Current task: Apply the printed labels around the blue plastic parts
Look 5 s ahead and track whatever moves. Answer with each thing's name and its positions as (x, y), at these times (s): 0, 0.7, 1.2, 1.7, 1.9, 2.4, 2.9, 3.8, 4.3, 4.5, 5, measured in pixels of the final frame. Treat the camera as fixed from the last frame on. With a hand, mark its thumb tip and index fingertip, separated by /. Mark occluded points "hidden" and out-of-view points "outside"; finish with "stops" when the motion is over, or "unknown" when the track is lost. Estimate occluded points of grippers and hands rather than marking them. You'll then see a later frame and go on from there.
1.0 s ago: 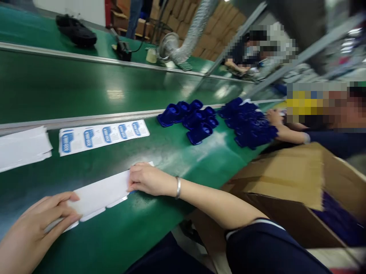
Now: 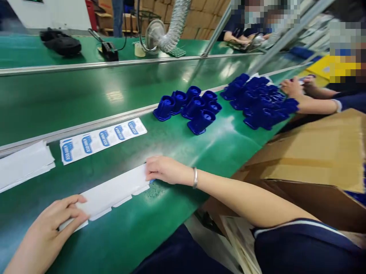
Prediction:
label backing strip: (112, 194) (118, 189) (118, 188) (122, 189) (122, 191) (119, 188) (134, 180) (139, 174) (137, 175) (136, 175) (134, 177)
blue plastic part: (164, 108) (164, 108) (164, 108) (164, 108) (164, 108) (164, 108) (164, 108) (164, 108) (158, 105) (158, 105) (101, 155)
blue and white printed label: hidden hidden hidden hidden hidden hidden (84, 198) (129, 123) (149, 78) (147, 77) (96, 123)
blue and white printed label: hidden hidden hidden hidden hidden hidden (111, 191) (116, 175) stops
right hand: (146, 180)/(152, 179) (151, 172)/(155, 174) (148, 173)/(155, 172) (145, 171)/(154, 172) (145, 169)/(155, 171) (141, 165)/(149, 163) (159, 159)/(165, 160) (134, 133)/(132, 123) (152, 104)/(152, 85) (153, 110)/(152, 81) (116, 161)/(107, 126)

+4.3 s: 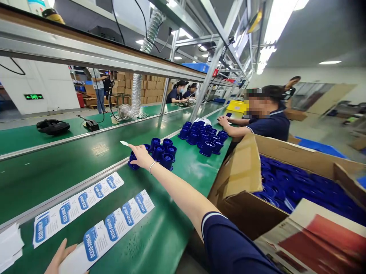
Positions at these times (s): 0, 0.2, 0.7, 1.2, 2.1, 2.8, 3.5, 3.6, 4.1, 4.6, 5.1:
blue plastic part: (135, 161) (135, 160) (85, 215) outside outside outside (84, 271) (85, 271) (84, 271) stops
blue and white printed label: (125, 144) (124, 144) (83, 193) (90, 244) (96, 253) (95, 267) (94, 262) stops
right hand: (130, 160)/(128, 148) (132, 164)/(127, 146) (96, 220)/(88, 196) (92, 237)/(100, 231) (90, 256)/(103, 246) outside/(98, 262) (84, 270)/(97, 262) (84, 271)/(97, 262) (84, 272)/(97, 261) (84, 270)/(97, 260) (84, 269)/(95, 257)

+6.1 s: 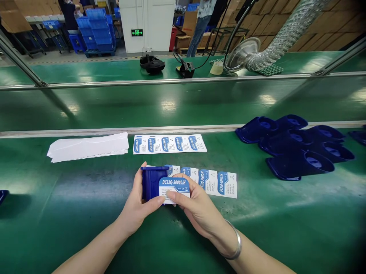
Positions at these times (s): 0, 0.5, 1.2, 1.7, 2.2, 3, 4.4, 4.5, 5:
blue plastic part: (155, 185) (151, 187) (147, 180) (152, 182) (157, 187) (162, 194) (170, 195) (169, 196) (167, 201)
blue and white printed label: (174, 190) (169, 195) (164, 186) (168, 194) (167, 195) (160, 197) (167, 199) (166, 199) (162, 205)
left hand: (163, 193)/(146, 163) (155, 180)/(145, 164) (153, 186)/(146, 165) (156, 194)/(151, 171) (158, 197)/(152, 172) (151, 180)/(174, 187) (176, 219)/(168, 178) (171, 210)/(168, 178) (165, 194)/(167, 183)
right hand: (169, 191)/(170, 183) (164, 195)/(165, 187) (178, 180)/(175, 174) (184, 189)/(193, 201) (185, 183)/(194, 201) (193, 177)/(183, 163) (182, 188)/(176, 166) (181, 195)/(174, 169) (178, 200)/(170, 178)

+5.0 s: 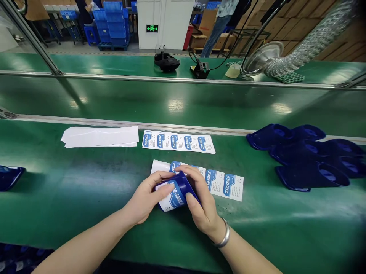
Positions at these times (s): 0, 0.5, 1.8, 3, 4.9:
blue plastic part: (176, 192) (172, 192) (168, 197) (172, 184) outside
blue and white printed label: (170, 196) (166, 197) (160, 199) (166, 185) hidden
left hand: (174, 185)/(175, 176) (173, 184)/(174, 179) (170, 180)/(173, 179) (180, 196)/(166, 168) (13, 184)/outside
right hand: (187, 192)/(180, 171) (182, 197)/(179, 174) (177, 211)/(170, 179) (186, 180)/(179, 165) (192, 173)/(186, 166)

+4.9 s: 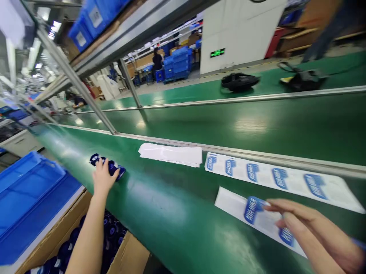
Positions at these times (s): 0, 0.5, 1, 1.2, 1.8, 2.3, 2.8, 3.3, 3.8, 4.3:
label backing strip: (264, 221) (264, 221) (258, 198) (260, 198) (315, 224) stops
blue plastic part: hidden hidden hidden hidden (280, 209) (226, 200) (227, 208) (224, 198) (229, 201) (233, 205)
blue and white printed label: (257, 213) (267, 206) hidden hidden outside (293, 211) outside outside (300, 221) (280, 219)
left hand: (117, 168)/(107, 160) (218, 207)/(220, 174) (234, 213)/(231, 180) (231, 211)/(229, 179) (247, 187)/(274, 198) (228, 187)/(238, 190) (234, 194)/(244, 199) (219, 179)/(241, 191) (242, 201)/(239, 184) (241, 201)/(224, 177)
right hand: (292, 213)/(280, 201) (267, 203)/(272, 191) unknown

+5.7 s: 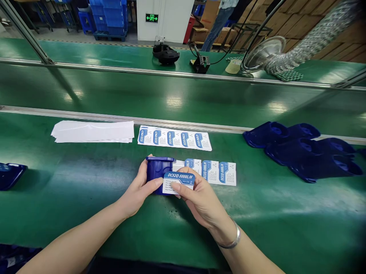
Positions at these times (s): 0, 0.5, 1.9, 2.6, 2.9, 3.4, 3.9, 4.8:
blue plastic part: (160, 175) (160, 175) (160, 176) (157, 174) (156, 172) (157, 172) (161, 185) (171, 187)
blue and white printed label: (178, 183) (179, 183) (178, 182) (172, 178) (172, 175) (173, 182) (171, 194) (167, 188)
left hand: (160, 176)/(155, 156) (159, 177)/(152, 155) (167, 185)/(153, 156) (165, 179)/(155, 159) (163, 180)/(152, 155) (163, 183)/(157, 161) (166, 200)/(160, 166) (162, 171)/(182, 186)
right hand: (173, 183)/(179, 183) (174, 183)/(179, 183) (174, 181)/(177, 176) (176, 174)/(172, 172) (185, 170)/(178, 167) (187, 179)/(194, 189) (188, 179)/(197, 199) (189, 165)/(173, 156)

